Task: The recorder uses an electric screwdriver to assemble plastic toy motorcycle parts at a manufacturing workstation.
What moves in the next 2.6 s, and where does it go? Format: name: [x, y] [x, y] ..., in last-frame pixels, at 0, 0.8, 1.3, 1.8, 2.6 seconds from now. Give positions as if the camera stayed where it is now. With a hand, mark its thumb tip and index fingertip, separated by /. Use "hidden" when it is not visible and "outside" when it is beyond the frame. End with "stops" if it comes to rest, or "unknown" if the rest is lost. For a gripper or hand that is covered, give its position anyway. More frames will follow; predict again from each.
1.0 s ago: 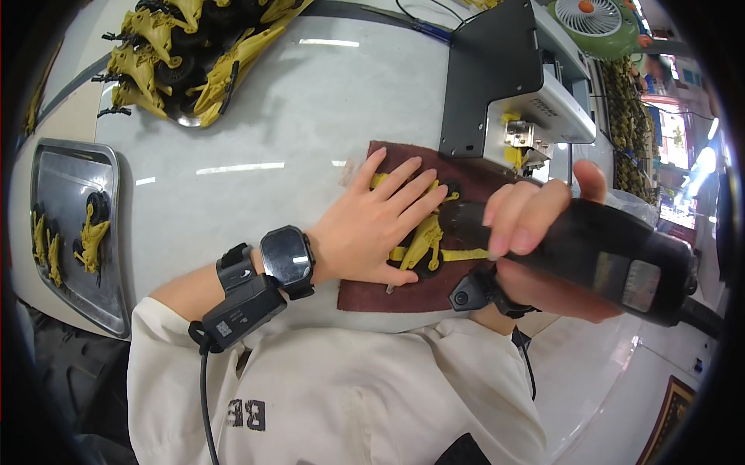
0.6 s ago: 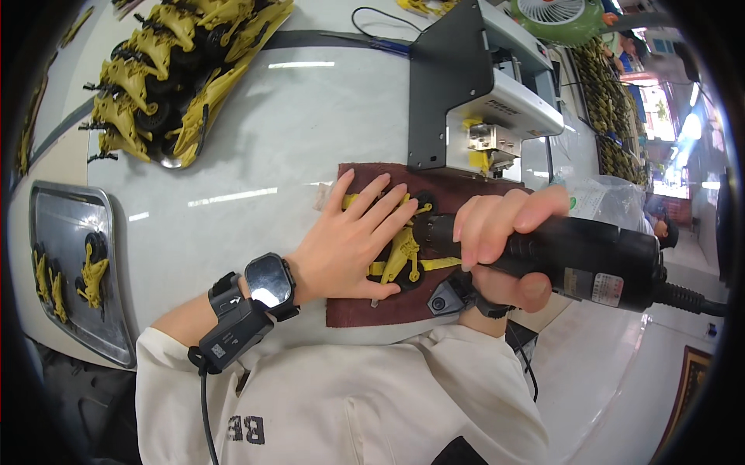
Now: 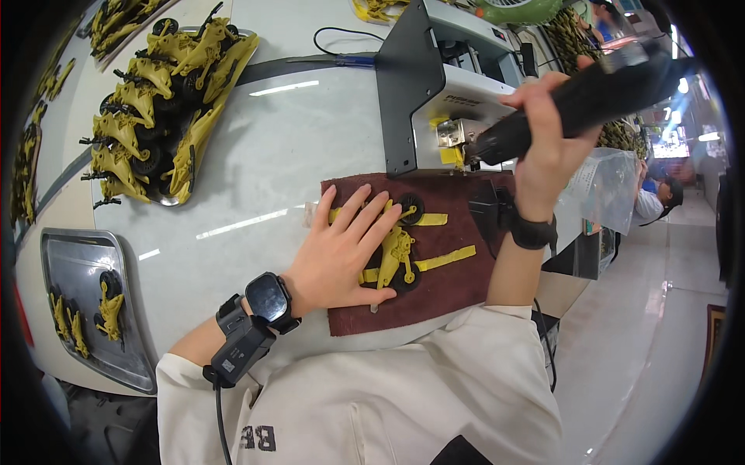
black electric screwdriver: [582, 101] [602, 152] [564, 213] [543, 180] [598, 185]
right hand: [532, 85]/[574, 58] [551, 134]/[581, 95] [511, 196]/[562, 139] [471, 173]/[511, 136] [541, 182]/[568, 133]

